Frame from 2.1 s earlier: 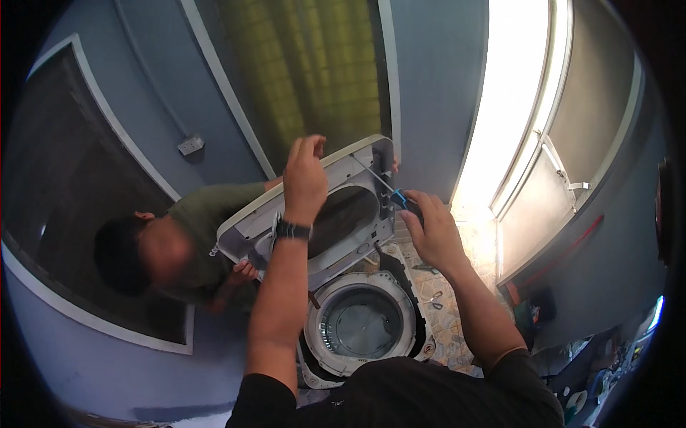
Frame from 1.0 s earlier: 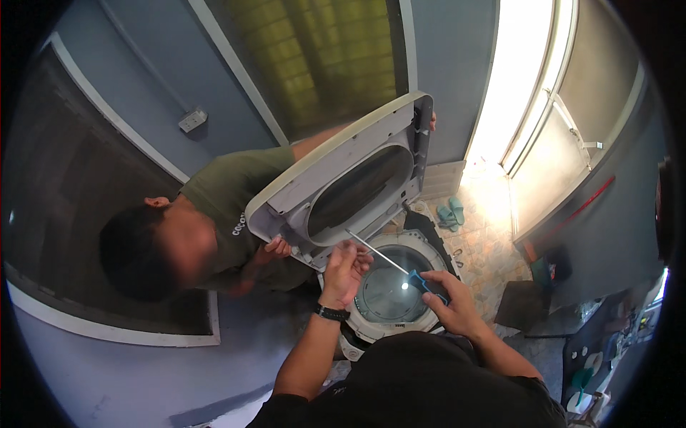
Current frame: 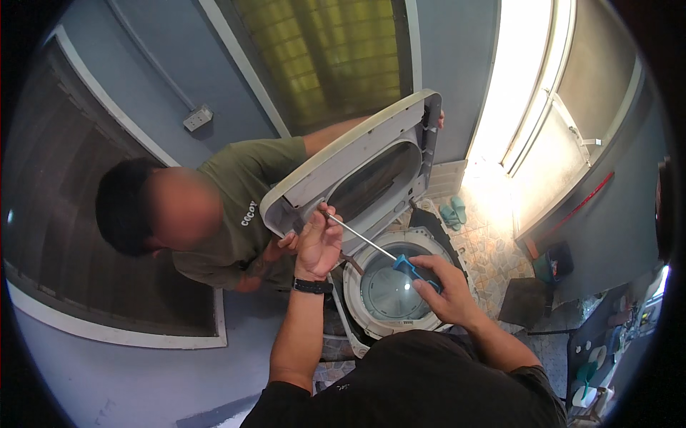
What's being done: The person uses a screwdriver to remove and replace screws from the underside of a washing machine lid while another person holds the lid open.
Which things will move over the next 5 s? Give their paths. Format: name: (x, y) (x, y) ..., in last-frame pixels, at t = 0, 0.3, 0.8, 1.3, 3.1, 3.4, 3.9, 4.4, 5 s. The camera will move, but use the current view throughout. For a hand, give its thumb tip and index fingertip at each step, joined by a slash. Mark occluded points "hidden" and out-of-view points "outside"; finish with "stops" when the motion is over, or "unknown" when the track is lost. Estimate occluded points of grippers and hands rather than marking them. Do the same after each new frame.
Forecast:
blue and black screwdriver: (399, 260) (396, 256) (391, 255) (381, 251) (358, 235) (359, 236) (357, 235) (355, 231) (353, 239)
left hand: (314, 215)/(324, 206) (313, 212)/(322, 205) (309, 211)/(320, 205) (310, 190)/(321, 184) (316, 188)/(326, 181) (316, 185)/(324, 181) (315, 189)/(323, 185) (312, 191)/(314, 196) (303, 189)/(285, 169)
right hand: (416, 284)/(414, 260) (415, 281)/(412, 257) (409, 282)/(406, 256) (394, 276)/(397, 252) (378, 277)/(378, 241) (376, 278)/(376, 242) (371, 279)/(373, 245) (371, 268)/(368, 242) (371, 259)/(362, 233)

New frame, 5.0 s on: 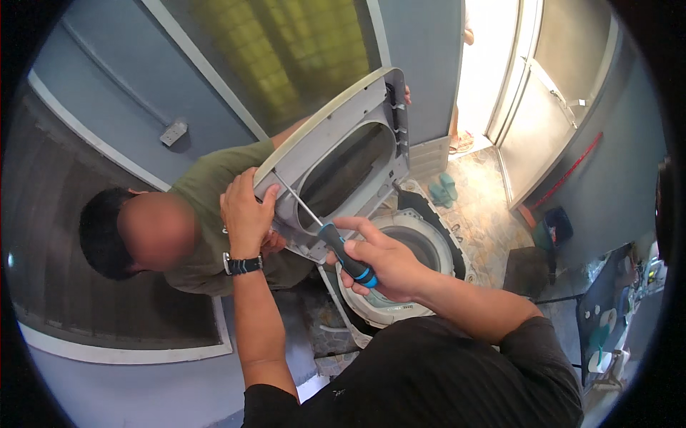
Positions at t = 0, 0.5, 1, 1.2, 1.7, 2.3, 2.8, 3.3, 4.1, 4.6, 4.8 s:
blue and black screwdriver: (326, 230) (327, 225) (377, 257) (378, 286) (350, 290) (347, 288) stops
left hand: (275, 187)/(255, 169) (275, 187)/(255, 169) (276, 233)/(260, 223) (336, 273)/(338, 270) (318, 260)/(318, 255) (317, 256)/(316, 252) (316, 256)/(317, 255) (320, 258)/(323, 258) stops
right hand: (346, 248)/(336, 223) (339, 246)/(325, 218) (389, 281)/(382, 246) (386, 302)/(380, 281) (353, 296)/(353, 295) (350, 292)/(347, 295) (345, 287)/(348, 291) (352, 290)/(351, 291) (355, 296)/(353, 296) (348, 301)/(355, 289) (352, 300)/(356, 296)

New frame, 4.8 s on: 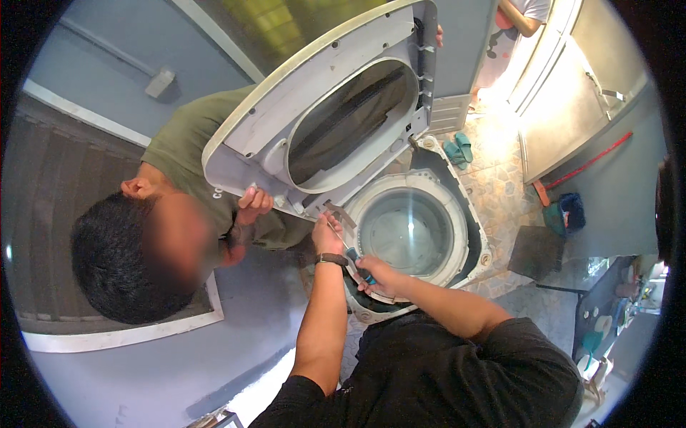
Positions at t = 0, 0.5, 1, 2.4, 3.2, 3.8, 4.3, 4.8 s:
blue and black screwdriver: (349, 250) (352, 247) (346, 252) (344, 247) (367, 225) stops
left hand: (319, 212)/(327, 212) (315, 204)/(321, 205) (306, 212)/(311, 214) (292, 217)/(300, 220) (290, 211)/(294, 213) (330, 187)/(332, 186) stops
right hand: (354, 269)/(358, 264) (359, 266)/(365, 249) (350, 265)/(354, 256) (353, 261)/(357, 245) (372, 241)/(376, 230) (378, 238)/(383, 228) (374, 239)/(378, 229) (370, 226)/(374, 222)

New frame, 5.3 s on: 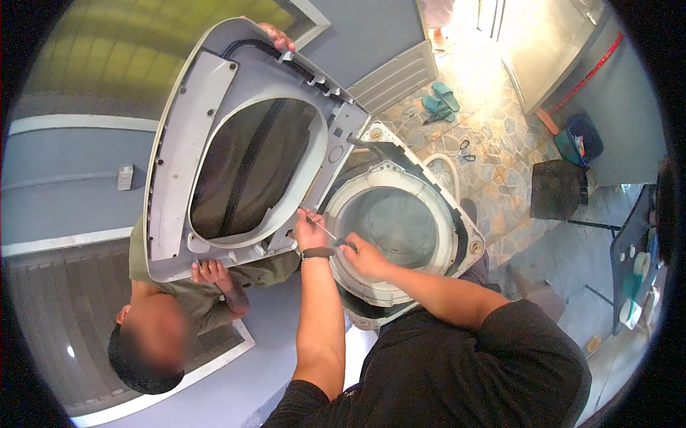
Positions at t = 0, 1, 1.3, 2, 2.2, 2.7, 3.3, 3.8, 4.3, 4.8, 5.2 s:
blue and black screwdriver: (338, 241) (341, 238) (341, 238) (340, 241) (340, 240) (345, 242) (346, 241) (348, 240) (347, 238) (430, 252) (445, 234)
left hand: (296, 209)/(301, 209) (299, 209)/(304, 207) (299, 211)/(304, 207) (298, 211)/(304, 205) (300, 211)/(306, 207) (300, 212)/(305, 210) (296, 211)/(301, 208) (297, 209)/(301, 211) (296, 213)/(302, 212) (374, 192)/(370, 191) (392, 176)/(389, 168)
right hand: (343, 244)/(341, 251) (349, 251)/(352, 243) (351, 255)/(352, 242) (352, 252)/(348, 252) (345, 257)/(352, 242) (346, 255)/(353, 250) (354, 257)/(356, 233) (355, 252)/(356, 228) (356, 256)/(356, 233) (435, 270)/(437, 245) (452, 252)/(456, 227)

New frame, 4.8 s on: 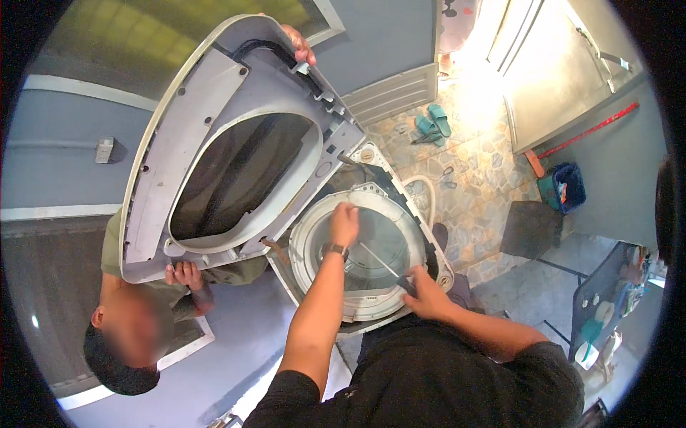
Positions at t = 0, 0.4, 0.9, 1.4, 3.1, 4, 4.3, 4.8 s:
blue and black screwdriver: (400, 279) (417, 265) (357, 223) (345, 221) stops
left hand: (353, 209)/(349, 207) (374, 196)/(372, 188) (310, 185)/(315, 177) (303, 184)/(306, 177) stops
right hand: (402, 296)/(408, 273) (421, 284)/(429, 261) (362, 237)/(367, 221) (348, 235)/(354, 219) (356, 234)/(356, 221) (359, 241)/(361, 225) (358, 237)/(362, 224) (357, 245)/(363, 228)

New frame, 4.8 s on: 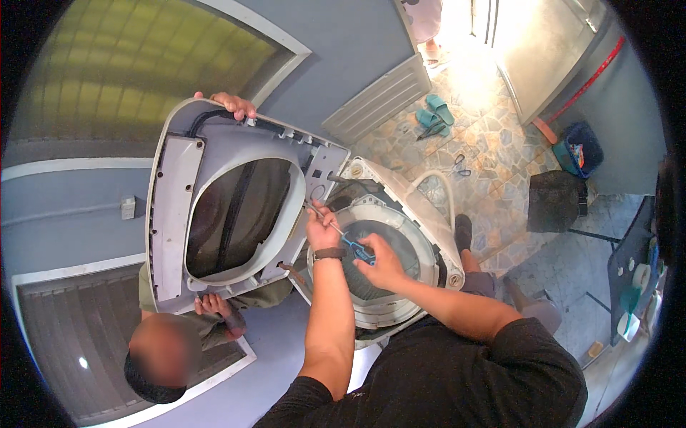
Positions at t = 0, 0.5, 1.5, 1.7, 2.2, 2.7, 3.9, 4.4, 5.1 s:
blue and black screwdriver: (345, 236) (350, 235) (411, 246) (396, 228) (370, 196) (374, 190) stops
left hand: (306, 207)/(312, 203) (304, 205)/(309, 198) (368, 207)/(364, 212) (365, 201)/(365, 205) (334, 165)/(331, 160) (334, 162)/(334, 161) stops
right hand: (360, 258)/(362, 241) (362, 253)/(367, 236) (419, 266)/(422, 246) (403, 247)/(407, 226) (377, 211)/(381, 197) (389, 191)/(382, 195) (390, 202)/(390, 196) (390, 211)/(390, 190) (394, 205)/(393, 189)

